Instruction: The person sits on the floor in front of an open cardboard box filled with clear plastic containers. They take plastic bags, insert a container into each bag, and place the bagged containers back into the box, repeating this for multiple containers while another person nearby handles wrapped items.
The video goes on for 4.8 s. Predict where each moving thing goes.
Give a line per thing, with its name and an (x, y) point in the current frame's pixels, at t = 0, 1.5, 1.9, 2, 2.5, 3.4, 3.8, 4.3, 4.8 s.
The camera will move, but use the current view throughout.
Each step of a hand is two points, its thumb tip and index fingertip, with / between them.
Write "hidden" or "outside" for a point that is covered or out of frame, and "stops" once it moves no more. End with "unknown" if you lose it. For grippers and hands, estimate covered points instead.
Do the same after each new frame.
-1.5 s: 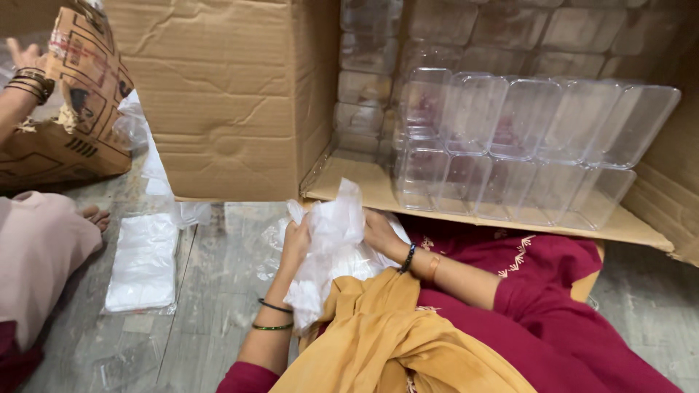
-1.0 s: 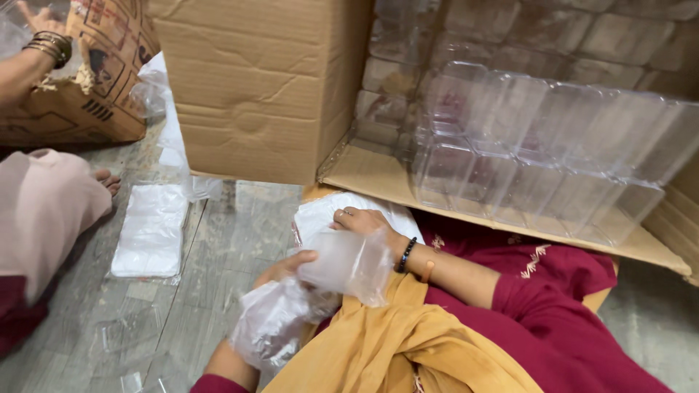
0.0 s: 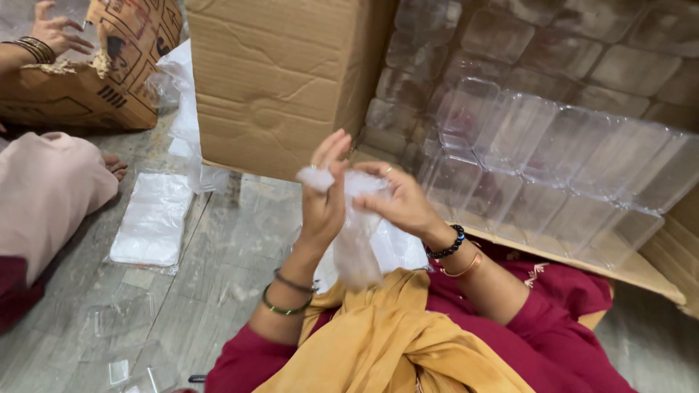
bunch of thin plastic bags: (352, 224) (397, 236) (411, 231) (408, 232) (409, 237) (408, 234) (423, 217) (440, 180) (401, 196)
clear plastic container: (519, 133) (519, 133) (519, 133) (519, 133) (519, 133) (519, 133) (519, 133) (508, 136) (449, 164)
left hand: (333, 166)/(342, 148) (420, 184)/(419, 198) (425, 183)/(424, 195) (425, 182)/(421, 201) (428, 190)/(423, 208) (432, 187)/(429, 203) (444, 172)/(443, 186) (455, 128)/(461, 125) (417, 120)/(429, 126)
right hand: (367, 201)/(362, 177) (442, 192)/(437, 193) (450, 186)/(445, 188) (450, 192)/(447, 191) (455, 202)/(449, 203) (452, 205)/(444, 206) (479, 176)/(474, 181) (535, 139)/(543, 131) (486, 142)/(486, 151)

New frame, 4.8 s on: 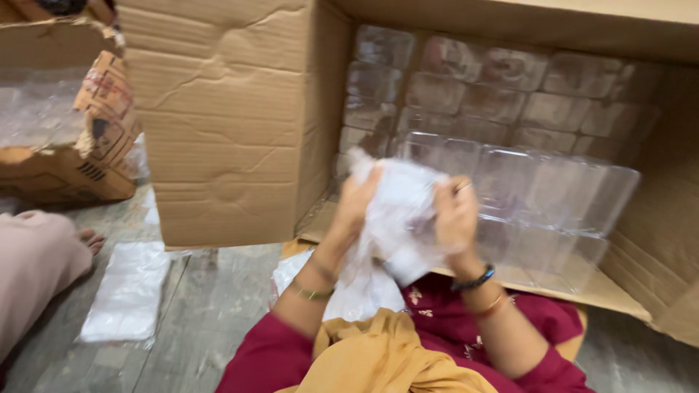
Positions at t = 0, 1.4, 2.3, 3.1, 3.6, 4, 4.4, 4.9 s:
bunch of thin plastic bags: (369, 246) (243, 338) (278, 251) (373, 273) (384, 275) (370, 305) (445, 203) (401, 263)
clear plastic container: (406, 213) (242, 270) (208, 259) stops
clear plastic container: (502, 183) (502, 183) (502, 183) (502, 183) (502, 183) (502, 183) (482, 183) (429, 223)
left hand: (375, 174)/(387, 177) (227, 289)/(236, 299) (313, 225)/(320, 219) (395, 231)/(392, 236) (397, 232)/(401, 243) (370, 256)/(379, 265) (467, 145)/(451, 143) (400, 175)/(411, 181)
right hand: (438, 189)/(439, 197) (303, 257)/(309, 246) (337, 240)/(335, 239) (415, 232)/(410, 228) (419, 235)/(416, 236) (436, 281)/(434, 274) (514, 162)/(522, 168) (460, 193)/(451, 182)

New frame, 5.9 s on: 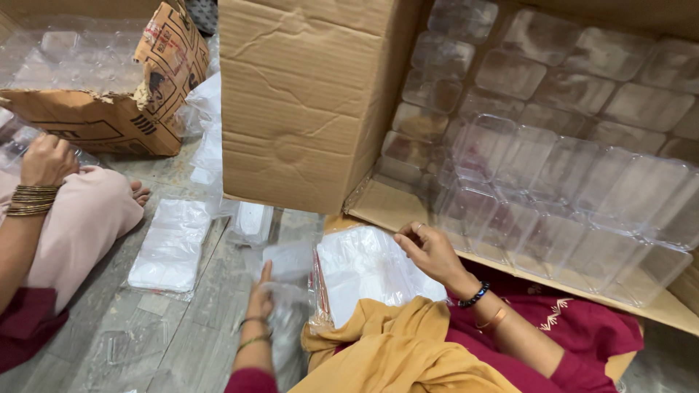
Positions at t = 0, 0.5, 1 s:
bunch of thin plastic bags: (278, 322) (287, 247) (404, 247)
clear plastic container: (287, 262) (293, 252) (303, 235)
left hand: (277, 260)/(275, 265) (290, 214)/(308, 215) (408, 201)/(393, 199)
right hand: (396, 237)/(400, 239) (402, 220)/(405, 214) (439, 258)/(444, 252)

